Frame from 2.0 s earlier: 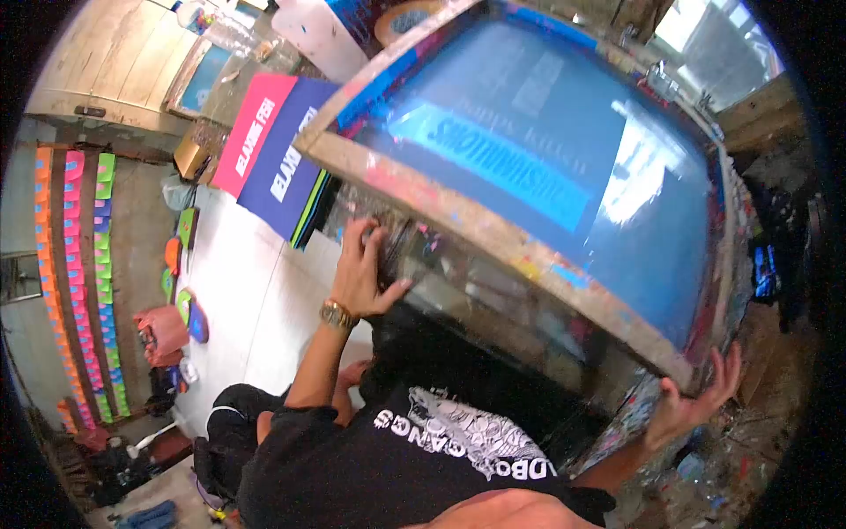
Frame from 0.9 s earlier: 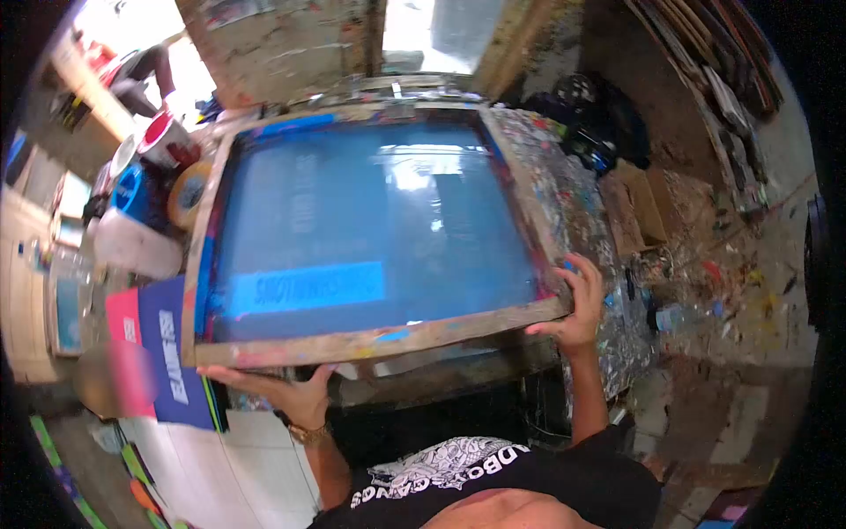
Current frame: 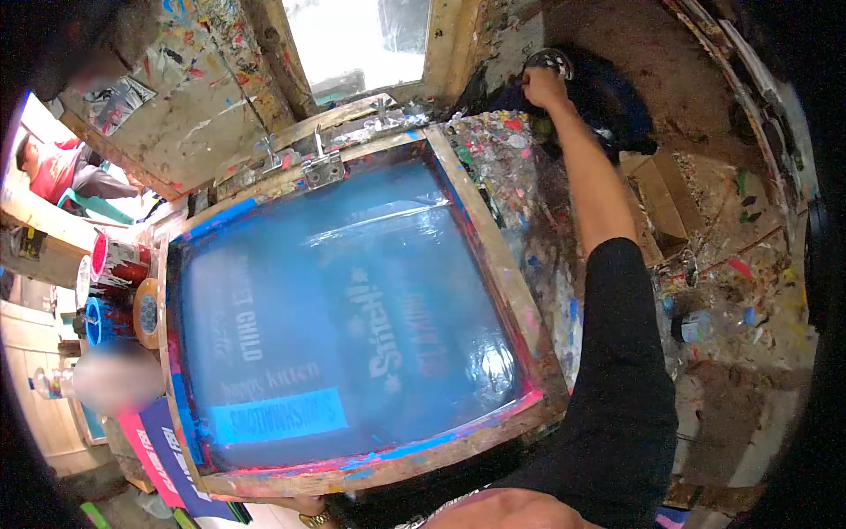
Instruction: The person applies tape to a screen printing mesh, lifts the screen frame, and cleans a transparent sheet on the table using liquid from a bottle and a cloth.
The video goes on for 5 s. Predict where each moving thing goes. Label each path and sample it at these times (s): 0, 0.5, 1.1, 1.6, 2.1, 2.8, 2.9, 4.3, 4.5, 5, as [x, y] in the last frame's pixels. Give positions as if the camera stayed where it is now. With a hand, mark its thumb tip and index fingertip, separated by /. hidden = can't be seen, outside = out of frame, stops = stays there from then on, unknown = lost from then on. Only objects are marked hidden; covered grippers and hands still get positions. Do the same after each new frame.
small dark cloth: [513, 95] [418, 166] [355, 470] [369, 463] [356, 468] [343, 465] [342, 443] [369, 468] [345, 470] [365, 466]
right hand: [525, 80]/[529, 75] [502, 98]/[488, 80] [362, 459]/[337, 454] [407, 461]/[374, 461] [373, 464]/[353, 465] [373, 447]/[345, 457] [364, 427]/[338, 436] [391, 462]/[353, 463] [371, 462]/[330, 461] [375, 462]/[343, 459]

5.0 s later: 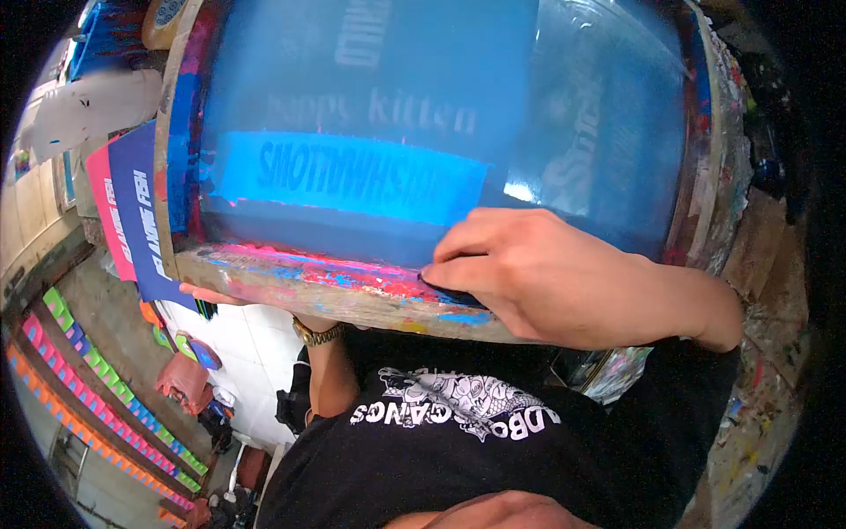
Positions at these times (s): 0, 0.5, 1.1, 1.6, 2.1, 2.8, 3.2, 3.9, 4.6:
wooden screen printing frame with blue mesh: hidden hidden [468, 79] [467, 76] [533, 95] hidden hidden [536, 100] [538, 92]
small dark cloth: [443, 284] [437, 269] [753, 75] [731, 85] stops
right hand: [495, 298]/[446, 272] [489, 303]/[462, 287] unknown

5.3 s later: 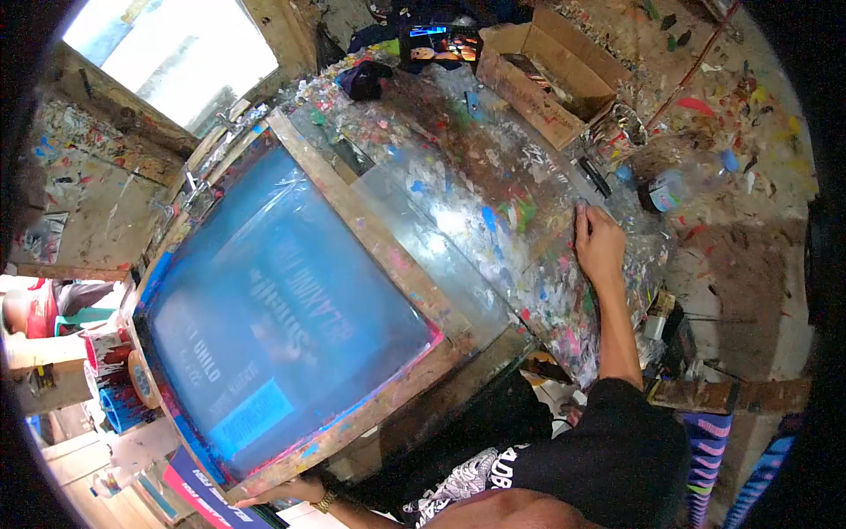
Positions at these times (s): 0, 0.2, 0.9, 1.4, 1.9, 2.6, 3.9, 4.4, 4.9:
left hand: [286, 456]/[245, 499] [278, 467]/[243, 497] [268, 474]/[241, 500] [262, 479]/[240, 503] [260, 487]/[239, 501] [284, 466]/[240, 488] [267, 487]/[239, 474] [283, 476]/[240, 484] [277, 467]/[241, 494]
right hand: [580, 209]/[585, 218] [583, 209]/[588, 221] [506, 270]/[501, 218] [477, 243]/[474, 192] [470, 235]/[470, 185] [469, 237]/[471, 185] unknown

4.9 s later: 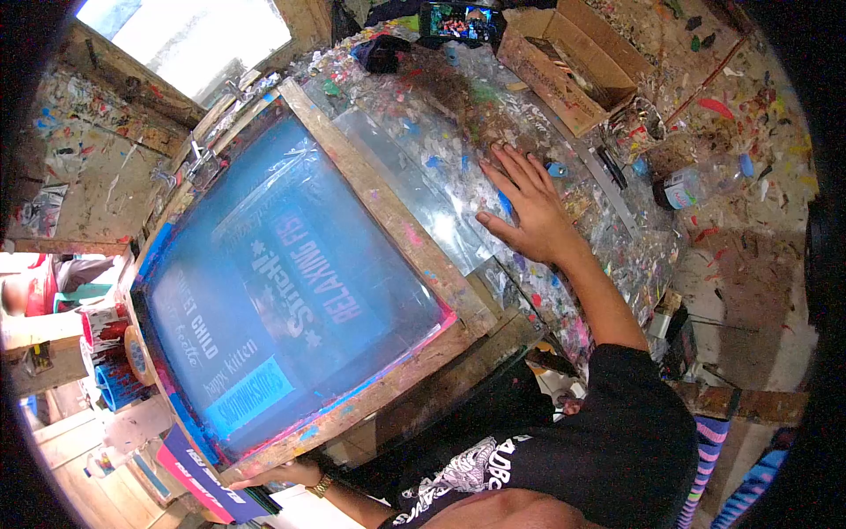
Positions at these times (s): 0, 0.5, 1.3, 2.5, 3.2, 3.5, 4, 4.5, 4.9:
wooden screen printing frame with blue mesh: [284, 287] [284, 287] [283, 287] [283, 287] [270, 286] [253, 298] [251, 293] [275, 287] [277, 288]
left hand: [273, 448]/[235, 477] [278, 461]/[237, 453] [274, 457]/[232, 473] [296, 445]/[242, 480] [306, 432]/[248, 470] [261, 458]/[207, 499] [254, 457]/[201, 503] [307, 431]/[248, 469] [309, 432]/[249, 467]

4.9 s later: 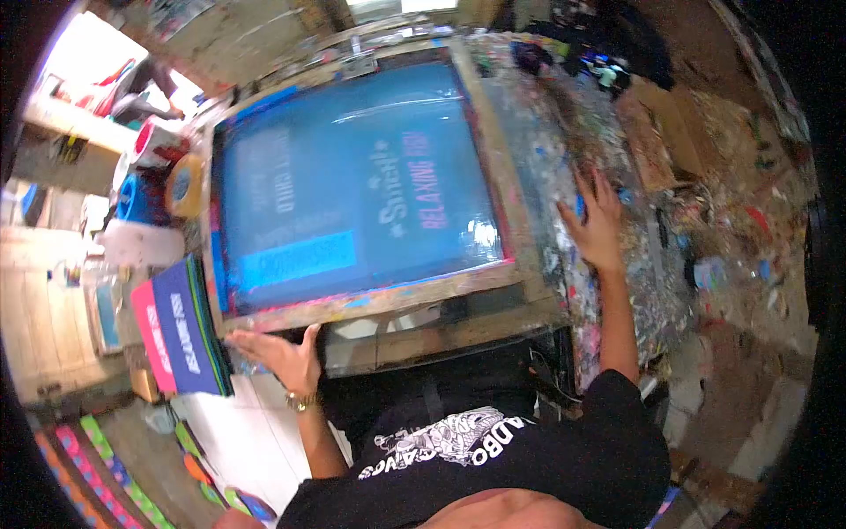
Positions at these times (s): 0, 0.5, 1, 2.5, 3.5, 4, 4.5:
left hand: [317, 324]/[236, 331] [311, 327]/[234, 330] [567, 151]/[562, 123] [575, 104]/[570, 87] [575, 105]/[582, 82] [576, 104]/[580, 83] [590, 151]/[590, 111]
right hand: [564, 205]/[580, 172] [567, 207]/[584, 171] [588, 92]/[592, 93] [584, 92]/[581, 90] [585, 98]/[584, 95] [580, 93]/[578, 96] [633, 151]/[633, 151]

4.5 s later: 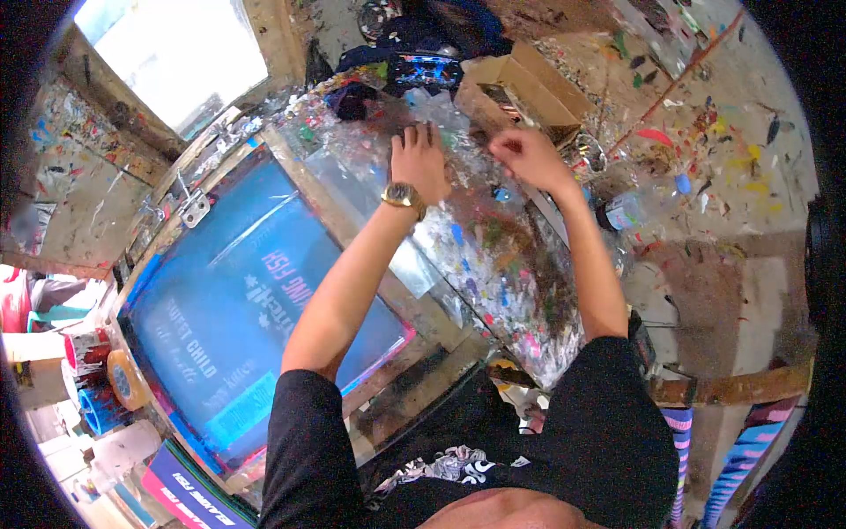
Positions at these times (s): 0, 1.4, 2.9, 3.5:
left hand: [446, 171]/[430, 129] [485, 223]/[498, 211] [494, 233]/[495, 221] [494, 312]/[485, 263]
right hand: [490, 151]/[491, 148] [509, 201]/[510, 201] [510, 201]/[512, 199] [511, 202]/[532, 208]

